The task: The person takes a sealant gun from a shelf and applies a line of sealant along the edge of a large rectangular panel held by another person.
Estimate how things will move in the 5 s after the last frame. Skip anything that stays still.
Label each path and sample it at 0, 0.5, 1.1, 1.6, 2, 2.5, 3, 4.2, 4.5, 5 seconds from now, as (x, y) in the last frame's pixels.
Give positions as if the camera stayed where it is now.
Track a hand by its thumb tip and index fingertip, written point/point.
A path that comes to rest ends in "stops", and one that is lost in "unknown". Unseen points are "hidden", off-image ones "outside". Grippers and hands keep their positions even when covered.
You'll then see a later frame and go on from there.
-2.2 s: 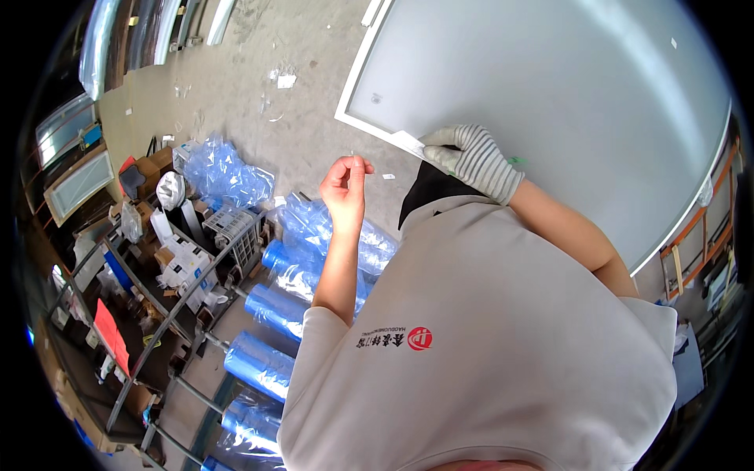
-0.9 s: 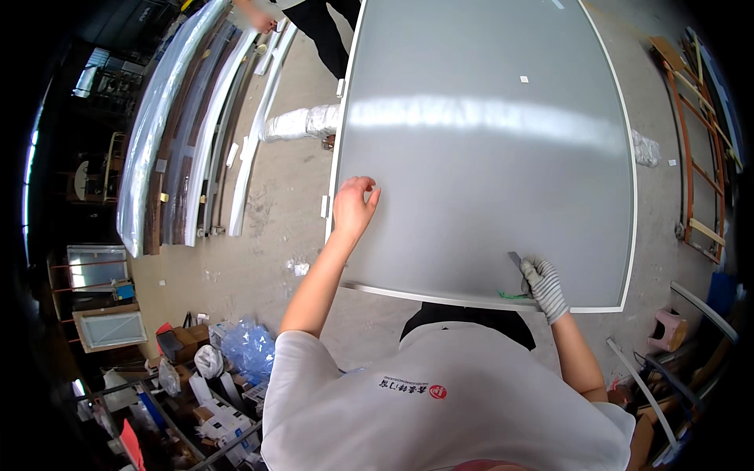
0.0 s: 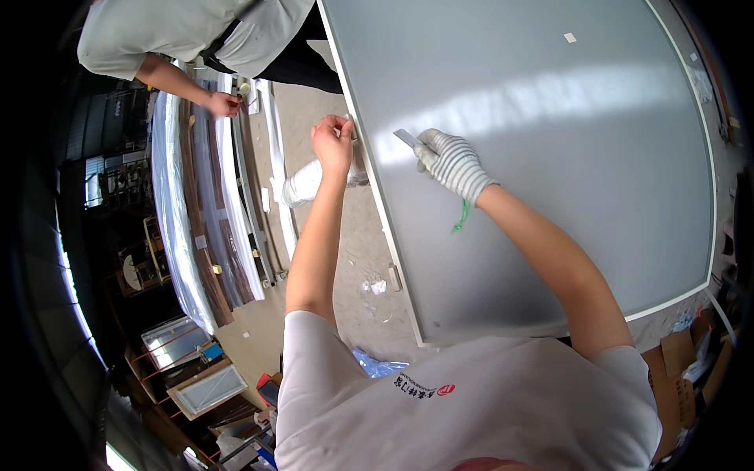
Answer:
metal scraper blade with green string: (409, 140) (365, 124) (384, 143) (368, 133) (367, 138) (366, 123) (362, 119) (501, 235) (548, 263) (646, 226)
left hand: (351, 125)/(347, 126) (349, 127)/(349, 130) (357, 118)/(352, 118) (362, 119)/(362, 114) (362, 117)/(360, 114) (351, 130)/(347, 134) (352, 127)/(349, 128) (370, 290)/(363, 290) (376, 291)/(378, 291) (566, 306)/(569, 290)
right hand: (418, 148)/(418, 151) (371, 130)/(371, 120) (389, 148)/(383, 144) (378, 144)/(378, 131) (372, 147)/(374, 145) (374, 124)/(371, 115) (371, 128)/(371, 131) (508, 240)/(509, 241) (551, 275)/(553, 258) (644, 339)/(653, 324)

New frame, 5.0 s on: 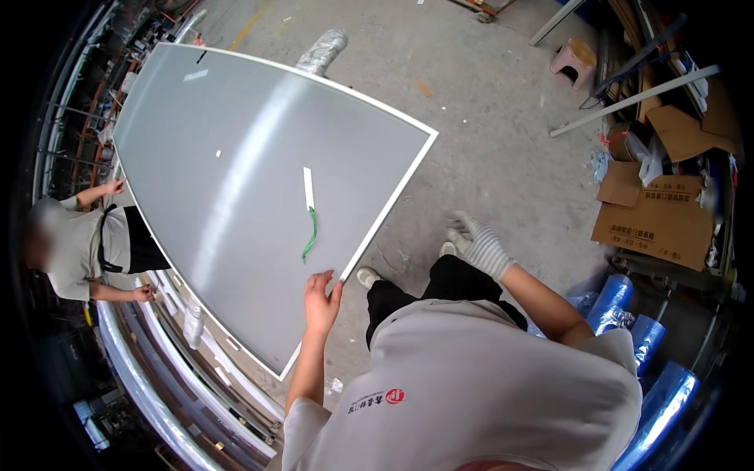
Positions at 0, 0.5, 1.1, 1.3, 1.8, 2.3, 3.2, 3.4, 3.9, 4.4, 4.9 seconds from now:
black red-tipped gun with blue hose: hidden hidden hidden hidden hidden hidden (456, 58) (400, 78) (302, 147) (251, 288) (245, 345)
left hand: (338, 283)/(330, 272) (428, 150)/(420, 126) (531, 78)/(527, 72) (550, 48)/(546, 43) (564, 53)/(557, 53) (563, 64)/(555, 64) (438, 191)/(416, 208) (403, 225)/(381, 245) (337, 285)/(323, 314) (299, 362)/(317, 357) (294, 356)/(295, 373)
right hand: (452, 232)/(450, 214) (557, 185)/(555, 179) (652, 75)/(653, 72) (681, 55)/(686, 58) unknown

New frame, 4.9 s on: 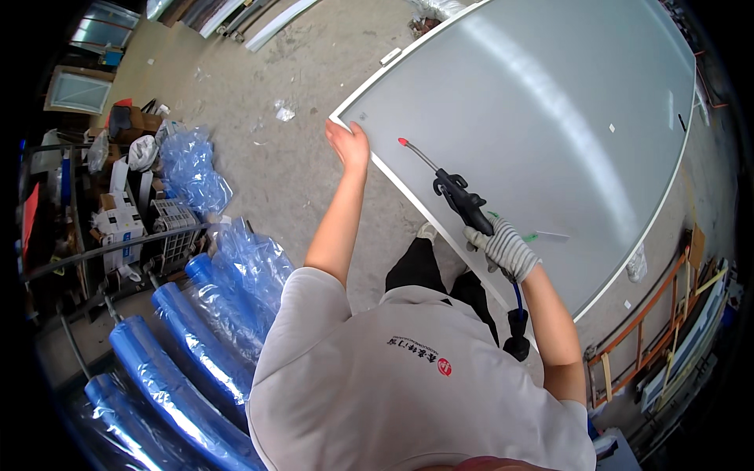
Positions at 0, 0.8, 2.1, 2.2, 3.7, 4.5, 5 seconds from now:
metal scraper blade with green string: (553, 235) (553, 235) (553, 235) (553, 235) (556, 238) (544, 250) (542, 261)
black red-tipped gun with blue hose: (463, 203) (455, 146) (472, 157) (476, 156) (589, 384) (638, 360) (666, 314)
left hand: (355, 123)/(329, 117) (348, 125)/(339, 111) (327, 131)/(338, 122) (328, 131)/(339, 121) (502, 244)/(527, 227) (520, 282)/(535, 256) (517, 277)/(516, 270)
right hand: (464, 229)/(475, 236) (438, 207)/(451, 215) (436, 217)/(452, 224) (438, 212)/(453, 222) (558, 405)/(559, 410) (578, 339)/(577, 345) (640, 294)/(630, 300)

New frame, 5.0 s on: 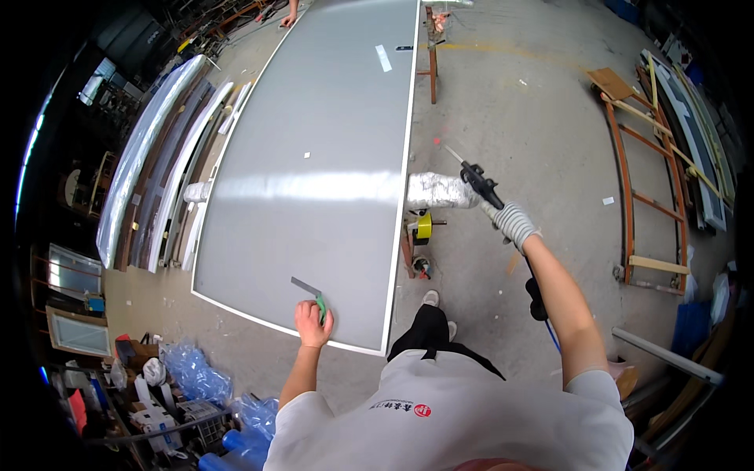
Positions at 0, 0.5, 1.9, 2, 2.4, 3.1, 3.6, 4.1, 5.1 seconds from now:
black red-tipped gun with blue hose: (482, 186) (508, 155) (519, 85) (512, 77) (532, 98) (528, 114) (525, 125) (421, 54) outside
left hand: (330, 310)/(322, 306) (329, 239)/(316, 236) (449, 38)/(457, 44) (443, 32)/(449, 37) (430, 39)/(434, 44) (495, 115)/(502, 119) (536, 125)/(542, 126) (479, 59)/(480, 62) (420, 24)/(421, 29)
right hand: (481, 205)/(492, 220) (507, 171)/(516, 183) (524, 93)/(526, 104) (516, 85)/(519, 95) (536, 99)/(547, 109) (521, 55)/(527, 59) (478, 42)/(477, 43) (443, 50)/(434, 62) outside

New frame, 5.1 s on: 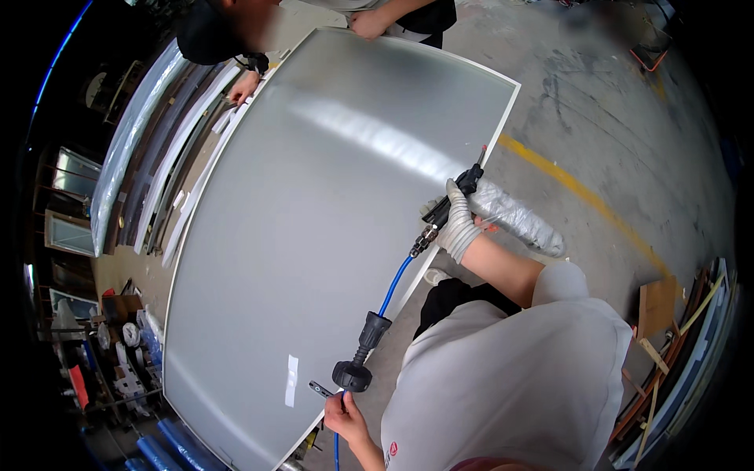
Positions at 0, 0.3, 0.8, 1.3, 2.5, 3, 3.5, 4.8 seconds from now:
black red-tipped gun with blue hose: (457, 192) (431, 195) (440, 184) (477, 138) (369, 77) (314, 83) (300, 83) (328, 57)
left hand: (348, 393)/(345, 397) (296, 390)/(301, 396) (295, 377)/(299, 382) (351, 342)/(353, 349) (387, 297)/(380, 293) (344, 309)/(341, 315) (284, 341)/(287, 345) (340, 290)/(338, 290)
right hand: (449, 177)/(443, 200) (401, 195)/(410, 206) (424, 173)/(413, 191) (473, 125)/(461, 148) (377, 72)/(367, 89) (322, 85)/(320, 102) (315, 90)/(315, 109) (339, 54)/(332, 66)

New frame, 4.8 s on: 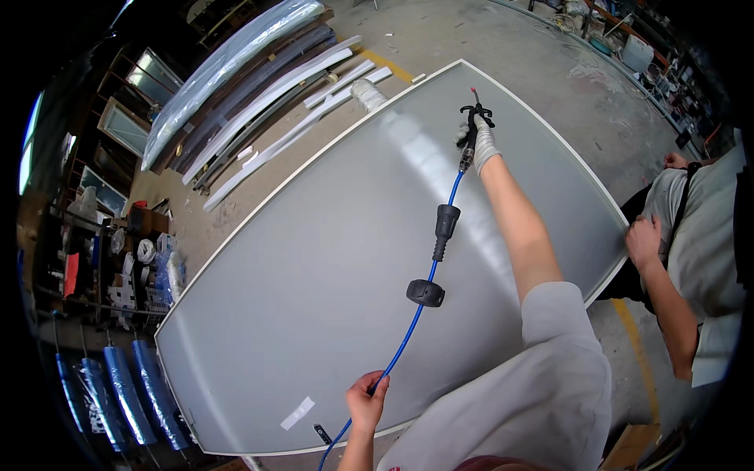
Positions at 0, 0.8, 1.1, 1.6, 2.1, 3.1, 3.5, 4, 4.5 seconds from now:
black red-tipped gun with blue hose: (475, 124) (330, 359) (298, 331) (245, 388) (348, 318) (466, 127) (429, 154) (258, 293) (197, 391)
left hand: (387, 378)/(384, 375) (350, 440)/(348, 438) (364, 431)/(363, 429) (375, 462)/(370, 454) (350, 466)/(341, 458) (367, 396)/(358, 386) (362, 405)/(355, 393) (314, 466)/(307, 460) outside
right hand: (478, 111)/(465, 122) (333, 357)/(351, 358) (302, 329)/(322, 334) (252, 383)/(272, 381) (357, 278)/(368, 289) (477, 109)/(458, 126) (460, 123)/(452, 141) (288, 227)/(298, 243) (207, 346)/(220, 356)

